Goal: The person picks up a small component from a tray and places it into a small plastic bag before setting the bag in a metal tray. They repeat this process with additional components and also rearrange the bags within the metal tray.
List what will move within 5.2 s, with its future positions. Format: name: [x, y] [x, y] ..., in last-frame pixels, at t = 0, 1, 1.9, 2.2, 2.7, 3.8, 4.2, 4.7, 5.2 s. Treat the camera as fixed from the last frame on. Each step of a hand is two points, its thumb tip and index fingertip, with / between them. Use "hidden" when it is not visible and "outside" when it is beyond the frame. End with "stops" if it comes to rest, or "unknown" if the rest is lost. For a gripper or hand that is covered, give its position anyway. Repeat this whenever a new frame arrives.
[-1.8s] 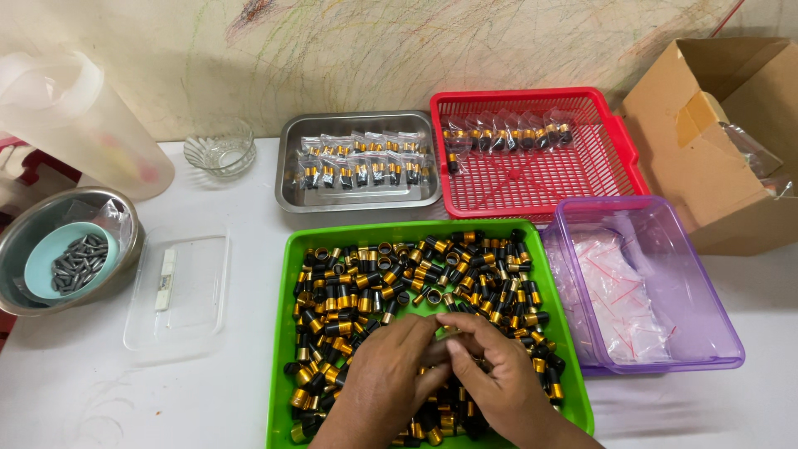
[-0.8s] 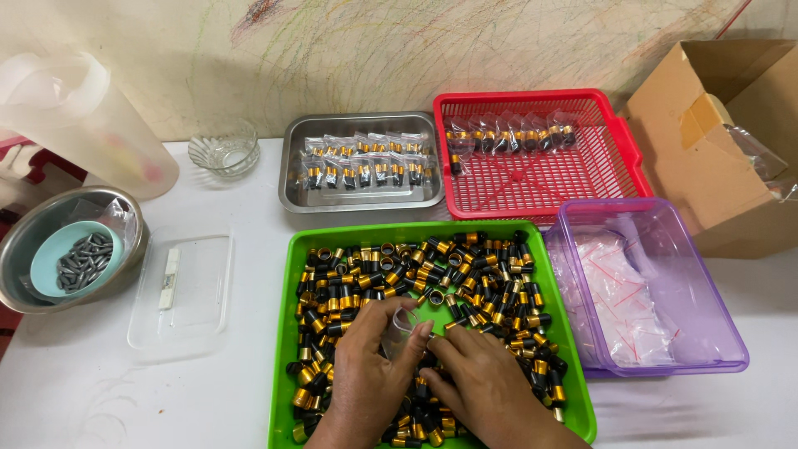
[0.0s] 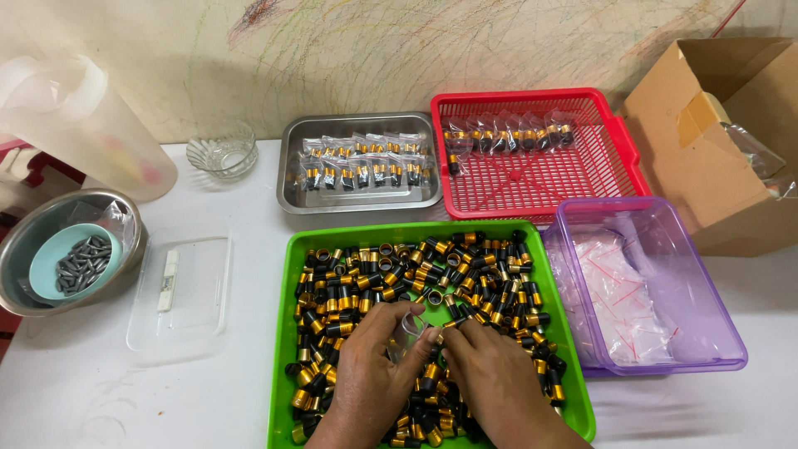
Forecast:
slim black and gold component: hidden hidden hidden hidden hidden [498, 313] [512, 329] [506, 338] [494, 329]
right hand: [447, 352]/[444, 336] [434, 355]/[435, 345] [491, 346]/[491, 339] [481, 342]/[490, 342] [478, 344]/[489, 348] [512, 309]/[502, 310] [513, 313]/[510, 321] [499, 317]/[480, 315] [497, 312]/[463, 295]

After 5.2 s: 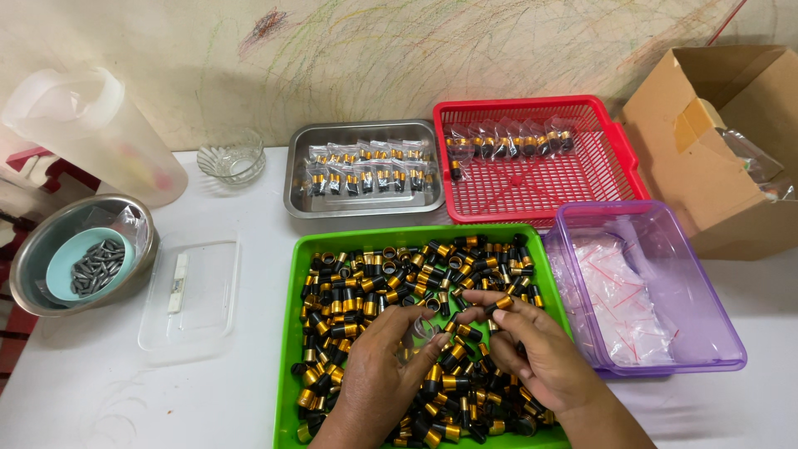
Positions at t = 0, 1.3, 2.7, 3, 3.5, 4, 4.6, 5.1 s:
small clear zip bag: [420, 337] [422, 335] [423, 337] [423, 337] [424, 338] [424, 337] [430, 345] [432, 350]
slim black and gold component: [501, 304] [477, 312] [488, 321] [491, 313] [483, 320] [474, 327] [452, 343] [444, 348]
left hand: [444, 337]/[433, 318] [445, 338]/[433, 317] [446, 339]/[434, 318] [446, 339]/[434, 320] [448, 340]/[435, 321] [450, 341]/[436, 323] [450, 354]/[442, 329] [454, 355]/[444, 332]
right hand: [498, 311]/[465, 295] [480, 322]/[465, 305] [498, 312]/[484, 317] [485, 319]/[491, 315] [492, 315]/[480, 319] [477, 331]/[467, 327] [464, 355]/[460, 342] [456, 356]/[453, 342]

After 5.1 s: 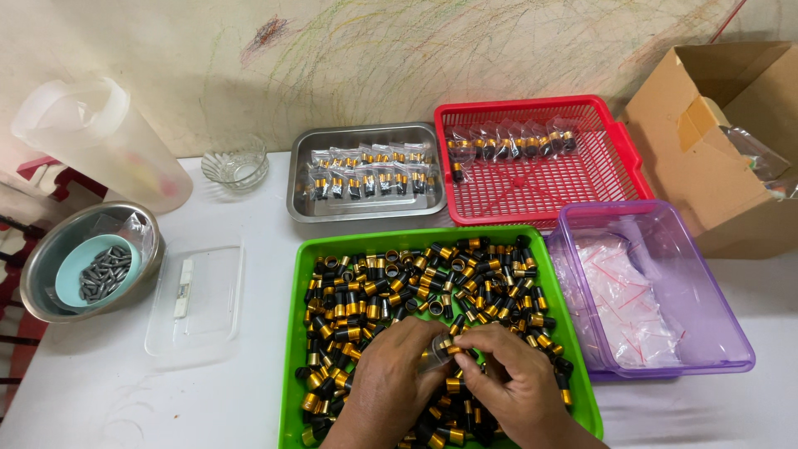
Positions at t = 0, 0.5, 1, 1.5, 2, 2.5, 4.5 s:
right hand: [459, 359]/[456, 345] [445, 370]/[434, 351] [450, 362]/[441, 350] [454, 358]/[438, 352] [476, 340]/[470, 318] [491, 321]/[482, 291] outside

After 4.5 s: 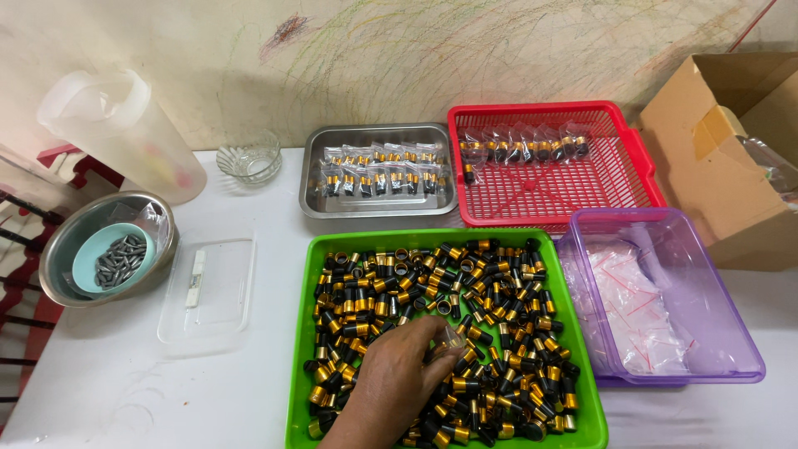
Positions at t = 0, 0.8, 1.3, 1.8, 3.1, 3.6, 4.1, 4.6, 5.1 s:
slim black and gold component: [445, 347] [438, 346] hidden hidden hidden hidden hidden hidden [432, 362]
slim black and gold component: hidden hidden hidden [492, 305] [471, 310] [467, 319] [446, 339] [438, 350] [433, 358]
right hand: outside [491, 316]/[483, 273] [489, 300]/[474, 298] [486, 309]/[480, 269] [474, 319]/[472, 305] [472, 326]/[469, 317] [459, 340]/[448, 328] [455, 349]/[450, 348] [446, 358]/[434, 354]

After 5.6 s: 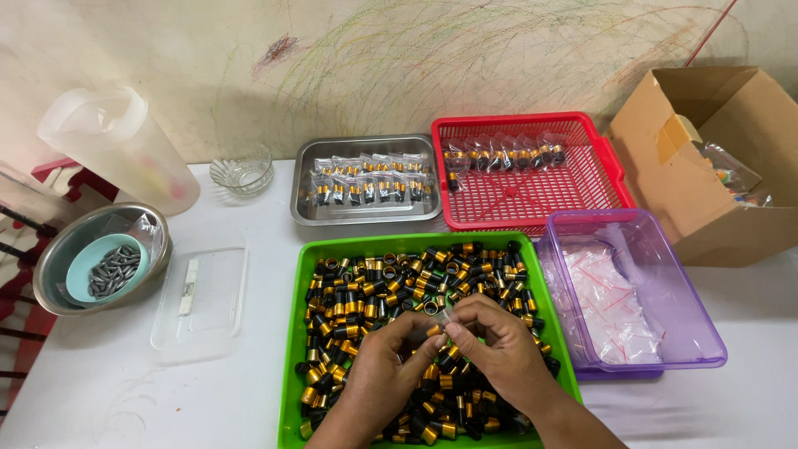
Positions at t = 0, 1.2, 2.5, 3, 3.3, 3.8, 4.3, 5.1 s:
left hand: [444, 338]/[444, 334] [441, 335]/[438, 337] [442, 333]/[440, 331] [435, 329]/[435, 332] [435, 330]/[435, 330] [441, 335]/[439, 331] [436, 332]/[432, 335] [428, 328]/[426, 339]
right hand: [448, 327]/[443, 331] [445, 338]/[449, 344] [440, 333]/[443, 338] [440, 334]/[437, 336] [439, 337]/[440, 342] [440, 336]/[445, 343] [441, 336]/[439, 340] [448, 338]/[453, 347]

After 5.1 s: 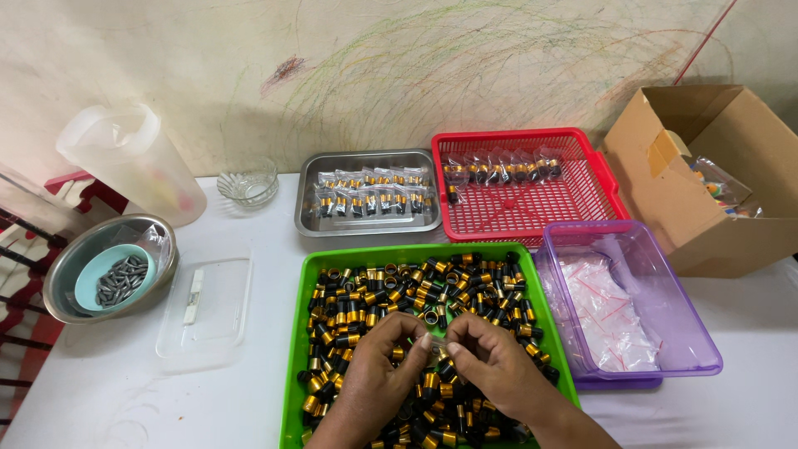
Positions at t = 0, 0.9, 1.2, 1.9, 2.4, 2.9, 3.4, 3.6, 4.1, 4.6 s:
small clear zip bag: [434, 345] [435, 335] [432, 336] [450, 318] [426, 164] [336, 201] [322, 215] [320, 215] [314, 218] [312, 214]
slim black and gold component: hidden [432, 341] [430, 341] [443, 320] [417, 166] [332, 206] [317, 219] [315, 219] stops
slim black and gold component: hidden [439, 342] [436, 343] [449, 325] [424, 169] [338, 205] [322, 219] stops
left hand: [429, 336]/[427, 347] [447, 352]/[437, 334] [444, 355]/[443, 335] [446, 353]/[434, 352] [451, 357]/[440, 364] stops
right hand: [448, 347]/[453, 356] [451, 333]/[450, 337] [451, 333]/[448, 337] [474, 324]/[466, 316] [447, 159]/[446, 163] [345, 190]/[347, 194] [333, 211]/[333, 214] [330, 211]/[334, 210] [328, 226]/[325, 223] [366, 199]/[368, 194]

